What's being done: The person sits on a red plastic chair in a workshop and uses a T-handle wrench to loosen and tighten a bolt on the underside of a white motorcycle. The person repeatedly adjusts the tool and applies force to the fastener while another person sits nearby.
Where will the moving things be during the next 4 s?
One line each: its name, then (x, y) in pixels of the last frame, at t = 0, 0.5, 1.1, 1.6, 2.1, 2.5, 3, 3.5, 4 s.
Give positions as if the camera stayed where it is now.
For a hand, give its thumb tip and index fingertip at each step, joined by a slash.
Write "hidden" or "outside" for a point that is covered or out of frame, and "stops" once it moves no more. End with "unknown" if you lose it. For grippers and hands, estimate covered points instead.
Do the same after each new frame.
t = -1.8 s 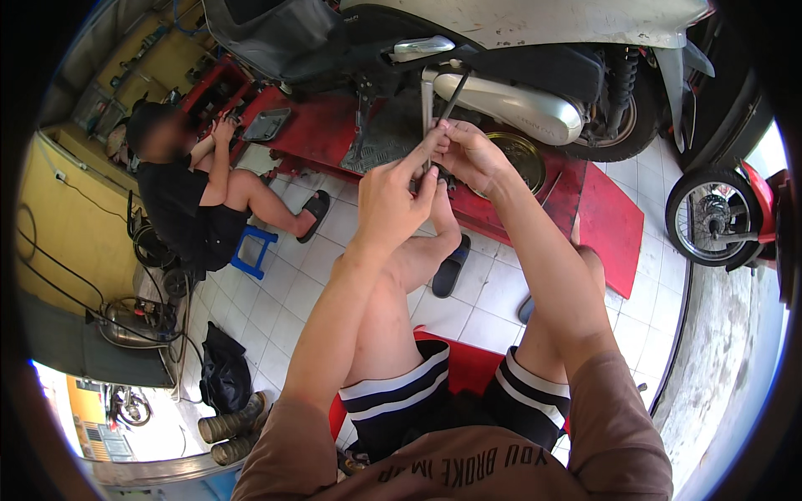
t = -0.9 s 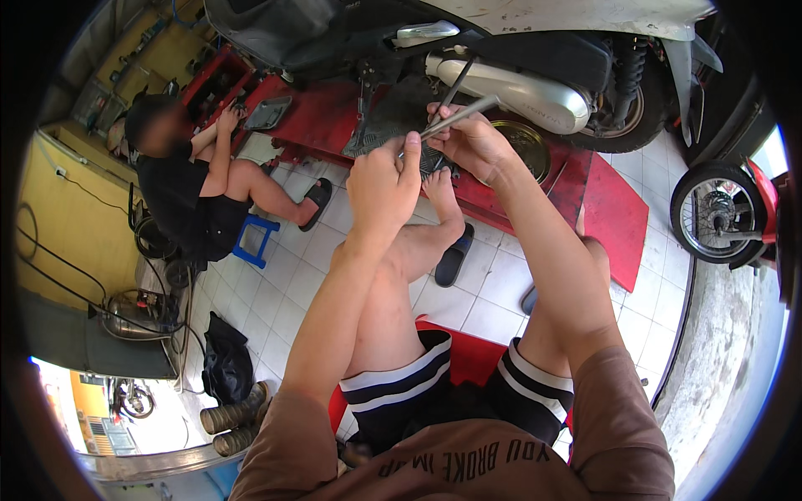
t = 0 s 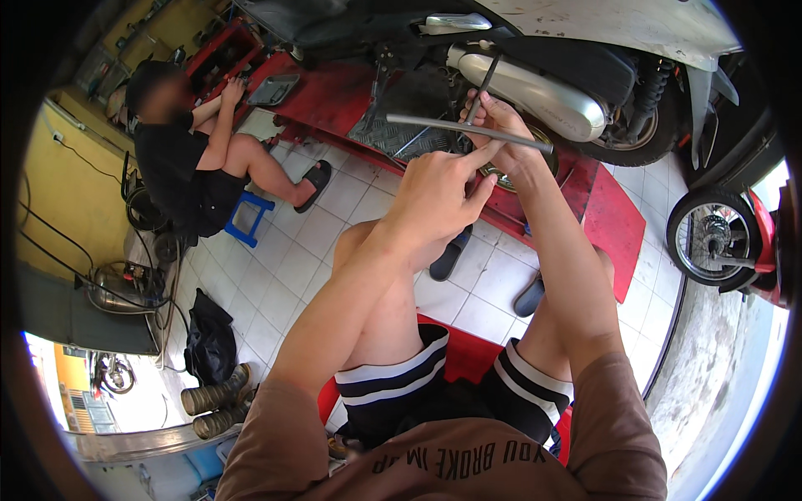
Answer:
metal T-handle wrench: (475, 108) (474, 110) (487, 107) (490, 107) (500, 178) (511, 181) (537, 148) (518, 124) (517, 124)
left hand: (482, 172)/(487, 137) (479, 164)/(481, 128) (462, 151)/(452, 160) (453, 161)/(456, 163) (463, 225)/(470, 217) (475, 235)/(481, 226) (504, 219)/(503, 210) (499, 161)/(484, 162) (513, 170)/(482, 180)
right hand: (483, 90)/(468, 93) (483, 95)/(473, 100) (498, 67)/(498, 67) (501, 55)/(499, 60) (512, 143)/(515, 147) (515, 150)/(515, 153) (544, 99)/(533, 97) (536, 89)/(523, 87) (502, 139)/(474, 154)

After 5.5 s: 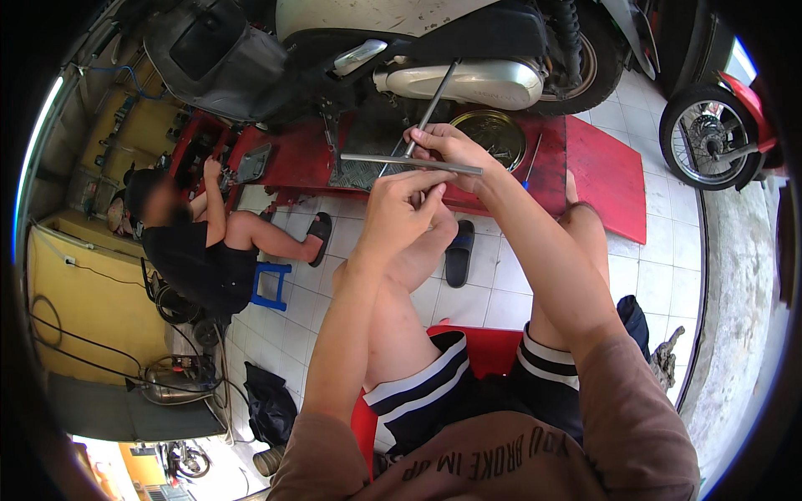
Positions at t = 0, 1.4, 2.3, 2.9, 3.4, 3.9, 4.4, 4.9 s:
metal T-handle wrench: (424, 121) (433, 122) (429, 126) (436, 112) (434, 117) (441, 110) (432, 126) (438, 121)
left hand: (437, 188)/(447, 173) (436, 203)/(428, 206) (451, 206)/(453, 180) (415, 174)/(404, 190) (423, 173)/(415, 139) (444, 184)/(436, 137) (437, 178)/(422, 137) (444, 178)/(429, 126)
right hand: (410, 128)/(404, 142) (423, 132)/(422, 149) (427, 117)/(421, 130) (424, 129)/(418, 137) (424, 129)/(420, 144) (431, 115)/(424, 127) (434, 113)/(429, 124) (439, 105)/(431, 117)

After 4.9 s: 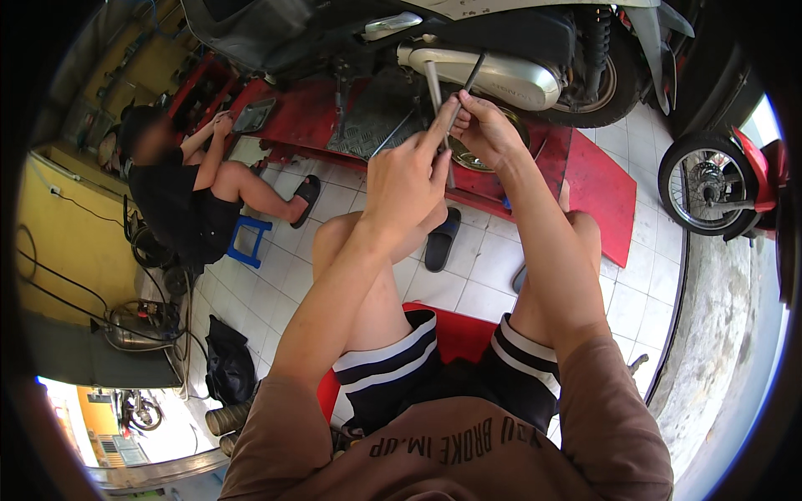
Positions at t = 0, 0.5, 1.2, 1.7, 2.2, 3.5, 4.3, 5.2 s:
metal T-handle wrench: (459, 103) (452, 107) (457, 108) (461, 113) (469, 110) (475, 121) (478, 100) (497, 123)
left hand: (453, 157)/(451, 104) (462, 159)/(467, 144) (444, 165)/(427, 135) (440, 169)/(433, 153) (444, 171)/(447, 154) (463, 179)/(455, 179) (475, 144)/(467, 157) (480, 204)/(481, 202)
right hand: (461, 88)/(451, 98) (444, 117)/(438, 128) (457, 101)/(450, 112) (464, 99)/(455, 107) (476, 91)/(464, 99) (485, 90)/(474, 95) (493, 78)/(482, 77) (499, 77)/(501, 64)

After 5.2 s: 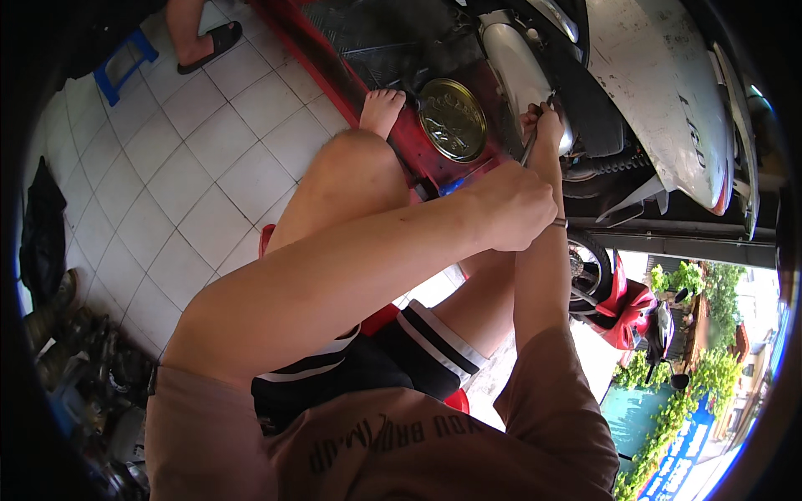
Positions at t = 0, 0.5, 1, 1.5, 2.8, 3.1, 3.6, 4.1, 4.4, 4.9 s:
metal T-handle wrench: (529, 148) (472, 165) (492, 171) (561, 193) (488, 234) (470, 234) (512, 222) (496, 205) (490, 196) (470, 189)
left hand: (512, 221)/(511, 217) (488, 228)/(486, 221) (489, 233)/(486, 232) (540, 233)/(536, 231) (509, 231)/(505, 214) (476, 221)/(475, 197) (336, 53)/(334, 63) (297, 77)/(298, 87) (332, 66)/(335, 77) (348, 77)/(347, 86)
right hand: (536, 105)/(543, 97) (478, 134)/(476, 135) (499, 139)/(496, 140) (565, 166)/(556, 156) (479, 211)/(472, 212) (463, 218)/(453, 221) (506, 243)/(501, 248) (497, 224)/(495, 233) (484, 208)/(479, 213) (457, 198)/(457, 206)

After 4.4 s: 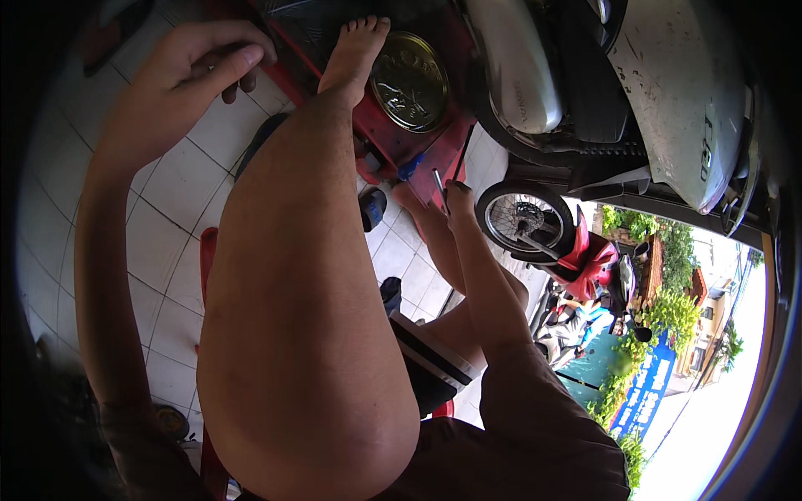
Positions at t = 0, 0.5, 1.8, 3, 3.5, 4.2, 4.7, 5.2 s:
metal T-handle wrench: (456, 173) (430, 162) (466, 183) (443, 162) (437, 155) stops
blue-handled screwdriver: (419, 159) (419, 159) (497, 199) (454, 200) (459, 200) (471, 204) (473, 202) (502, 193)
left hand: (251, 51)/(257, 66) (277, 65)/(278, 77) (693, 224)/(659, 196) (405, 197)/(405, 190) (405, 188)/(406, 181) (405, 120)/(408, 121) (405, 120)/(411, 115) (436, 95)/(436, 97)
right hand: (447, 182)/(442, 188) (415, 171)/(415, 178) (491, 202)/(484, 207) (452, 211)/(454, 207) (454, 213)/(455, 210) (468, 225)/(466, 216) (469, 224)/(469, 215) (497, 214)/(500, 199)

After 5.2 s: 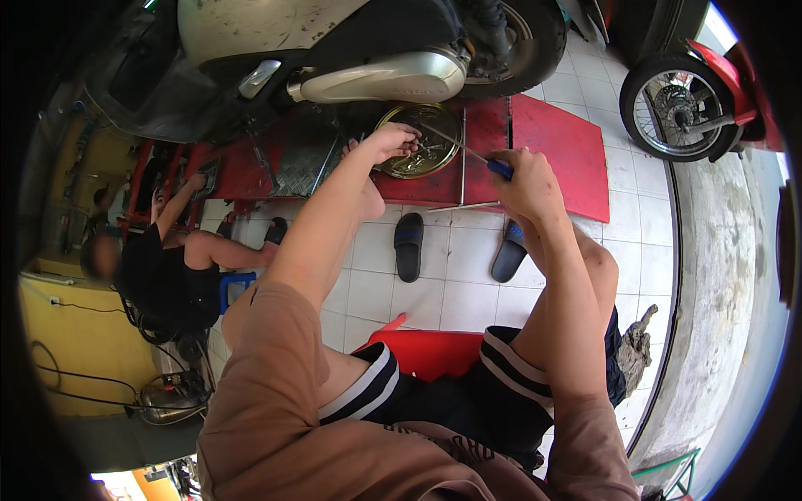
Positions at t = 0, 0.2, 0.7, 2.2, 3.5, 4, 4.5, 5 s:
blue-handled screwdriver: (479, 157) (457, 151) (396, 192) (381, 198) (384, 200) (389, 200) (389, 197) (394, 185)
small screw: (417, 133) (377, 111) (283, 127) (283, 132) (291, 138) (299, 140) (296, 140) (283, 120)
left hand: (415, 136)/(421, 135) (370, 117)/(380, 115) (274, 123)/(285, 119) (274, 127)/(285, 127) (286, 135)/(296, 133) (294, 137)/(303, 135) (291, 134)/(300, 134) (278, 127)/(290, 122)
right hand: (501, 174)/(497, 158) (495, 176)/(489, 151) (437, 225)/(432, 196) (426, 240)/(425, 212) (433, 239)/(429, 215) (430, 241)/(430, 217) (428, 241)/(432, 212) (432, 234)/(439, 218)

